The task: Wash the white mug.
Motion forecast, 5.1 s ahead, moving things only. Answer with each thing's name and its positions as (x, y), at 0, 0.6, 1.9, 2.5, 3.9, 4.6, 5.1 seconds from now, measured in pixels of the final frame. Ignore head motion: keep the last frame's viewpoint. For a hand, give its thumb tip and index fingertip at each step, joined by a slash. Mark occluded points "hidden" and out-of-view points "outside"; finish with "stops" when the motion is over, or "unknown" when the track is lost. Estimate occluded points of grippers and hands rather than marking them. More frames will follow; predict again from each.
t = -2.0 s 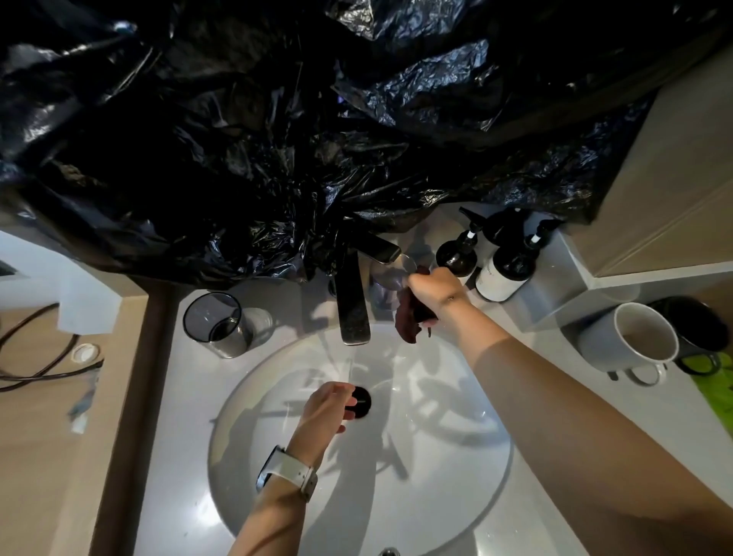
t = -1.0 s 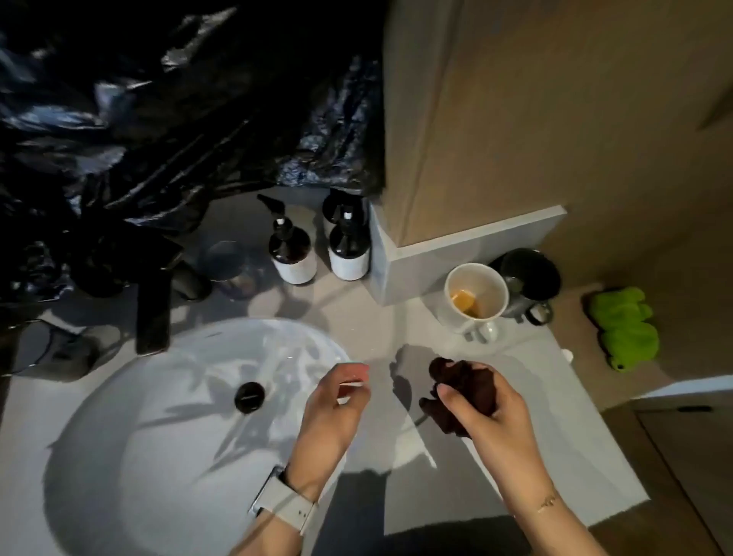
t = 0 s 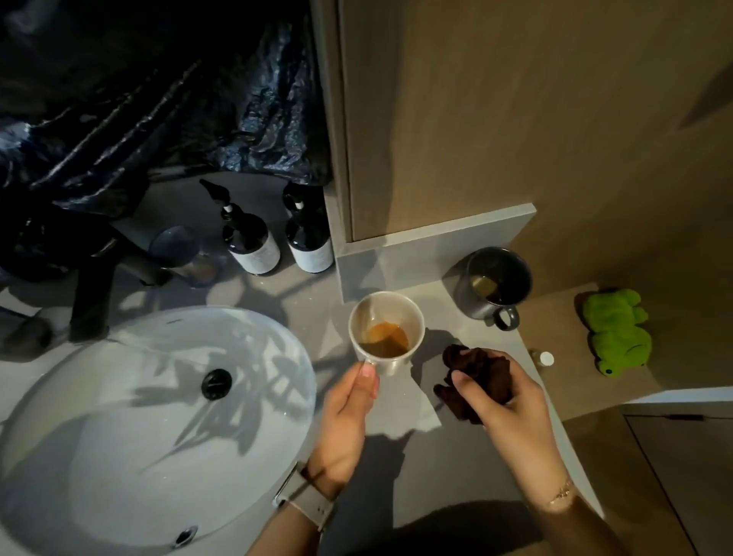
white mug: (386, 330) (150, 361) (159, 363) (173, 362) (181, 363) (187, 375) (160, 373)
dark brown cloth: (474, 381) (235, 392) (168, 379) (201, 382) (183, 361) (70, 337) (137, 395)
left hand: (369, 369)/(378, 393) (120, 401)/(105, 437) (143, 348)/(182, 357) (137, 344)/(186, 354) (144, 345)/(175, 352) (149, 362)/(182, 359) (133, 350)/(172, 362)
right hand: (455, 376)/(460, 356) (225, 382)/(225, 372) (146, 352)/(175, 374) (194, 349)/(193, 364) (198, 367)/(184, 334) (58, 341)/(95, 315) (144, 389)/(133, 372)

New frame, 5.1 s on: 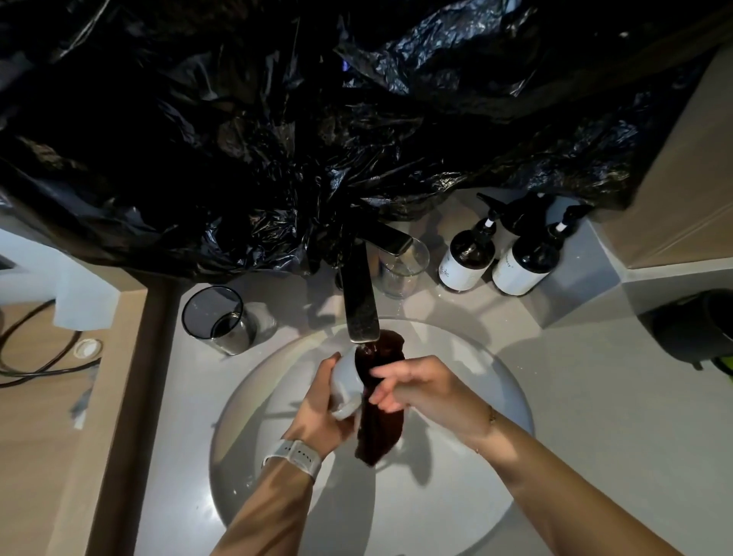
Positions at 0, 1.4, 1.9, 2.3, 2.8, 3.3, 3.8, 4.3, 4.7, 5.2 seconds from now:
white mug: (353, 381) (346, 377) (353, 380) (359, 410) (368, 383) (358, 384) (357, 386) (360, 386) stops
dark brown cloth: (380, 401) (371, 376) (374, 395) (388, 399) (383, 408) (361, 405) (374, 399) (360, 403) (357, 406) (372, 388)
left hand: (343, 354)/(371, 370) (362, 367)/(370, 374) (347, 346)/(365, 362) (362, 384)/(376, 401) (346, 360)/(376, 377) (340, 365)/(368, 378) (344, 354)/(348, 361) (346, 363)/(373, 378) (338, 357)/(366, 372) (340, 352)/(349, 354)
right hand: (391, 396)/(370, 376) (371, 402)/(352, 361) (348, 409)/(346, 382) (377, 444)/(374, 418) (365, 387)/(368, 392) (361, 432)/(350, 390) (343, 386)/(332, 380) (353, 410)/(351, 392) (351, 413)/(347, 384) (358, 383)/(347, 374)

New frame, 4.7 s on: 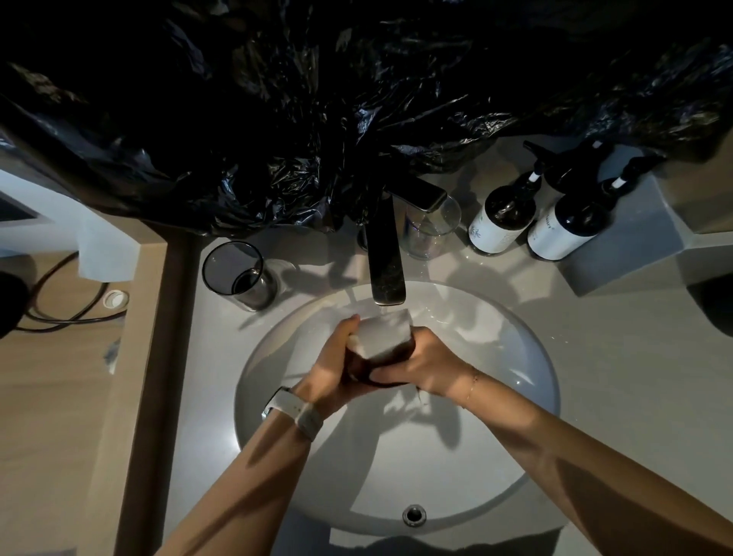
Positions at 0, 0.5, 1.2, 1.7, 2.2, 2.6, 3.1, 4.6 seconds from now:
white mug: (380, 343) (385, 344) (372, 344) (368, 340) (373, 344) (385, 330) (376, 328) (360, 356)
dark brown cloth: (378, 367) (394, 350) (385, 344) (386, 351) (418, 359) (470, 349) (457, 296) (446, 354)
left hand: (360, 318)/(387, 334) (362, 313)/(371, 315) (355, 315)/(360, 315) (361, 312)/(355, 314) (355, 315)/(378, 345) (360, 309)/(395, 340) (360, 315)/(395, 340) (351, 327)/(334, 332)
right hand: (372, 374)/(368, 345) (380, 345)/(369, 335) (360, 327)/(357, 329) (377, 314)/(358, 317) (424, 324)/(405, 325) (516, 322)/(469, 312) (470, 310)/(480, 294) (469, 303)/(465, 345)

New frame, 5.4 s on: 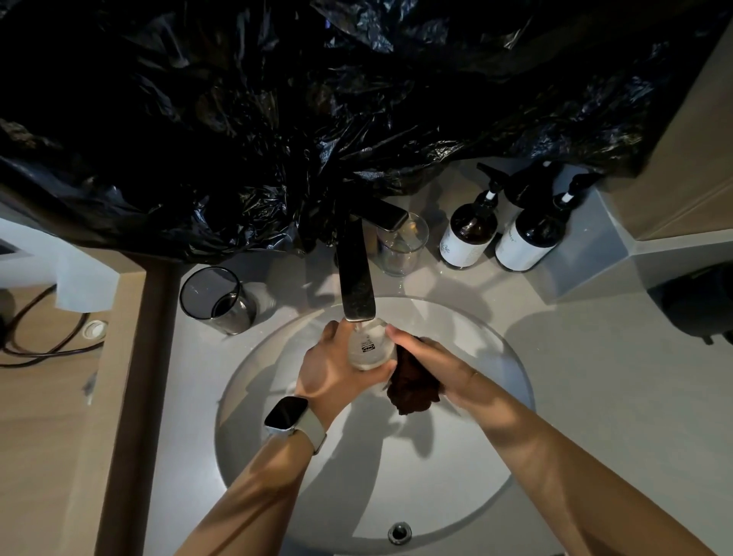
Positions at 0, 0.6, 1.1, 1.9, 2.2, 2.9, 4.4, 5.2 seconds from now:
white mug: (370, 346) (367, 353) (373, 363) (375, 372) (364, 380) (353, 383) (373, 359) (360, 349)
dark brown cloth: (413, 383) (419, 375) (418, 381) (378, 335) (358, 358) (354, 363) (421, 395) (421, 374)
left hand: (392, 360)/(364, 317) (363, 357)/(350, 336) (347, 354)/(346, 379) (355, 368)/(357, 375) (350, 369)/(354, 370) (336, 372)/(340, 381) (348, 383)/(328, 384) (352, 329)/(384, 344)
right hand: (386, 326)/(383, 369) (393, 338)/(402, 345) (391, 346)/(407, 356) (368, 340)/(370, 332) (347, 366)/(345, 350) (346, 370)/(344, 357) (393, 353)/(399, 348) (387, 339)/(408, 342)

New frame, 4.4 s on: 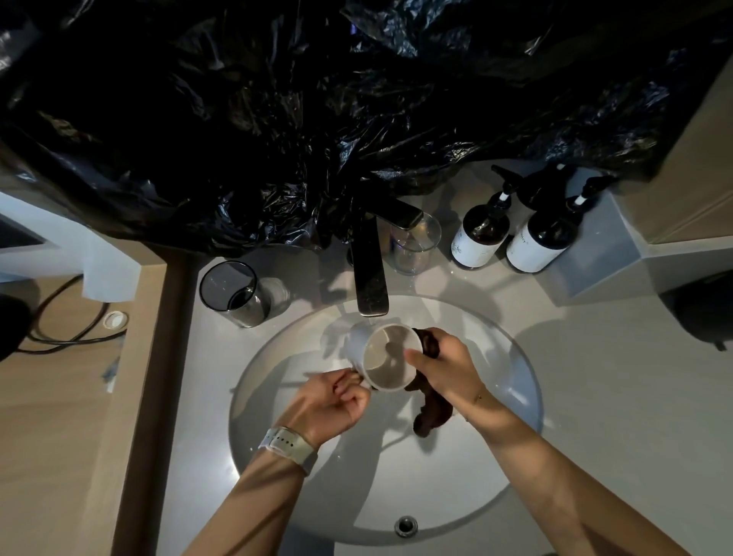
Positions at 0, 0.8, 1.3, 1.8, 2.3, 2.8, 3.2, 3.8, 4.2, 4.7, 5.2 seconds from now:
white mug: (384, 355) (371, 345) (369, 347) (369, 369) (368, 371) (372, 381) (376, 372) (364, 380) (370, 370) (379, 374) (364, 367)
dark brown cloth: (431, 392) (431, 371) (439, 354) (383, 350) (389, 366) (389, 366) (402, 372) (411, 358) (387, 352) (404, 369) (374, 358)
left hand: (359, 378)/(339, 378) (364, 325)/(395, 341) (356, 329)/(393, 349) (362, 343)/(387, 356) (350, 346)/(385, 354) (357, 358)/(375, 370) (360, 341)/(361, 346) (343, 357)/(367, 370) (351, 353)/(375, 367) (363, 339)/(382, 354) (371, 335)/(374, 353)
right hand: (404, 349)/(409, 345) (399, 335)/(419, 339) (437, 324)/(427, 328) (389, 371)/(375, 338) (373, 373)/(372, 373) (383, 368)/(375, 358) (382, 356)/(366, 358) (417, 368)/(408, 346) (399, 373)/(382, 350) (382, 371)/(390, 364) (361, 351)/(362, 331)

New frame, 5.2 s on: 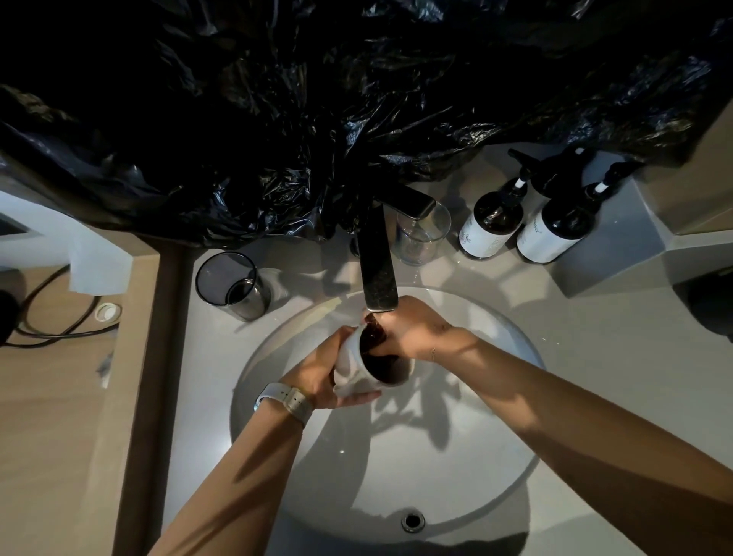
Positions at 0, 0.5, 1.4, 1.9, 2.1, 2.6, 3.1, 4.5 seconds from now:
white mug: (369, 361) (359, 350) (389, 334) (380, 344) (380, 349) (381, 355) (403, 370) (396, 380)
dark brown cloth: (379, 352) (385, 346) (411, 354) (415, 342) (380, 338) (383, 350) (456, 355) (395, 344)
left hand: (377, 329)/(378, 346) (351, 319)/(374, 344) (378, 357)/(360, 366) (364, 345)/(359, 371) (373, 350)/(369, 371) (373, 353)/(371, 381) (375, 356)/(368, 373) (375, 345)/(388, 356)
right hand: (366, 345)/(367, 324) (360, 338)/(365, 323) (399, 338)/(402, 348) (400, 335)/(425, 316) (390, 345)/(385, 320) (379, 357)/(372, 352) (462, 338)/(452, 339) (383, 340)/(386, 329)

